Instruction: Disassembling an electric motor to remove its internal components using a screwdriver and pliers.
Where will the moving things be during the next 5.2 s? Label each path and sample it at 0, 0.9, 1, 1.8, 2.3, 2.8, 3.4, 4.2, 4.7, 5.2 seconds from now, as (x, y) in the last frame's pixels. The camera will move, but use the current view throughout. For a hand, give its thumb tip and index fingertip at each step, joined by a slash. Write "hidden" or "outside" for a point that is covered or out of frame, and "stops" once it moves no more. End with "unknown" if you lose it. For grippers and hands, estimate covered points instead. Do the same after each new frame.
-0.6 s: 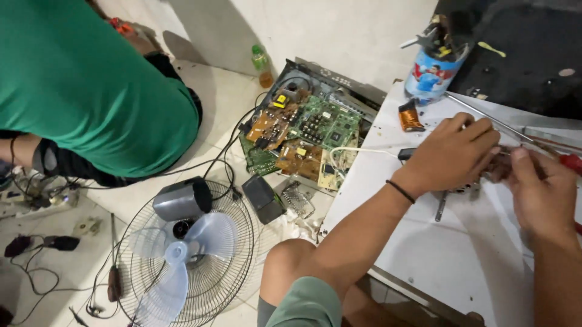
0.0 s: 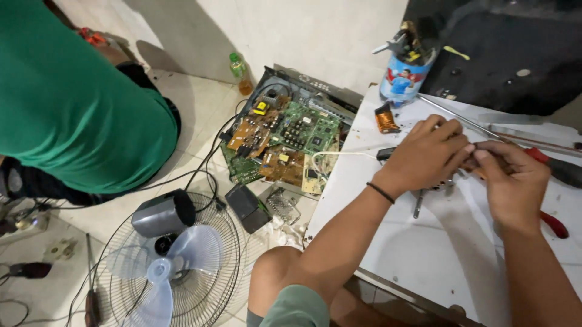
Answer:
silver electric fan motor with shaft: (435, 177) (451, 164) (452, 164) (449, 160) (450, 160) (448, 158) (445, 163) (439, 161) (333, 140) (282, 151)
left hand: (468, 150)/(462, 149) (469, 112)/(459, 119) (463, 111)/(453, 117) (451, 109)/(440, 117) (450, 109)/(439, 118) (457, 112)/(447, 118) (445, 127)/(445, 125) (440, 129)/(444, 120) (328, 111)/(323, 103) (268, 123)/(266, 113)
right hand: (480, 155)/(481, 147) (474, 170)/(485, 168) (473, 170)/(487, 169) (467, 166)/(482, 168) (472, 165)/(474, 162) (471, 154)/(472, 140) (478, 152)/(469, 140) (472, 151)/(466, 139) (356, 126)/(350, 116) (303, 143)/(292, 121)

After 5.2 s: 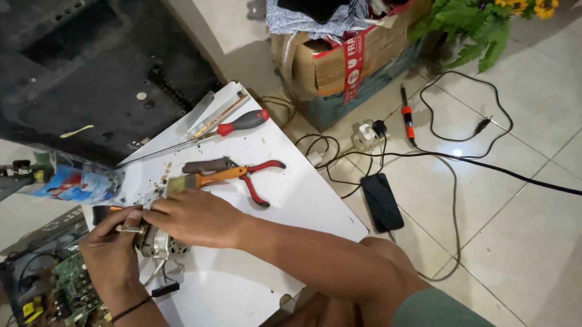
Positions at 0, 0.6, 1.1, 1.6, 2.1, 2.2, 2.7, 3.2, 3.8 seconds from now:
silver electric fan motor with shaft: (159, 240) (388, 163) (412, 167) (439, 171) (309, 194) stops
left hand: (138, 218)/(131, 209) (398, 139)/(403, 129) unknown
right hand: (172, 226)/(150, 211) (420, 160)/(407, 143) unknown

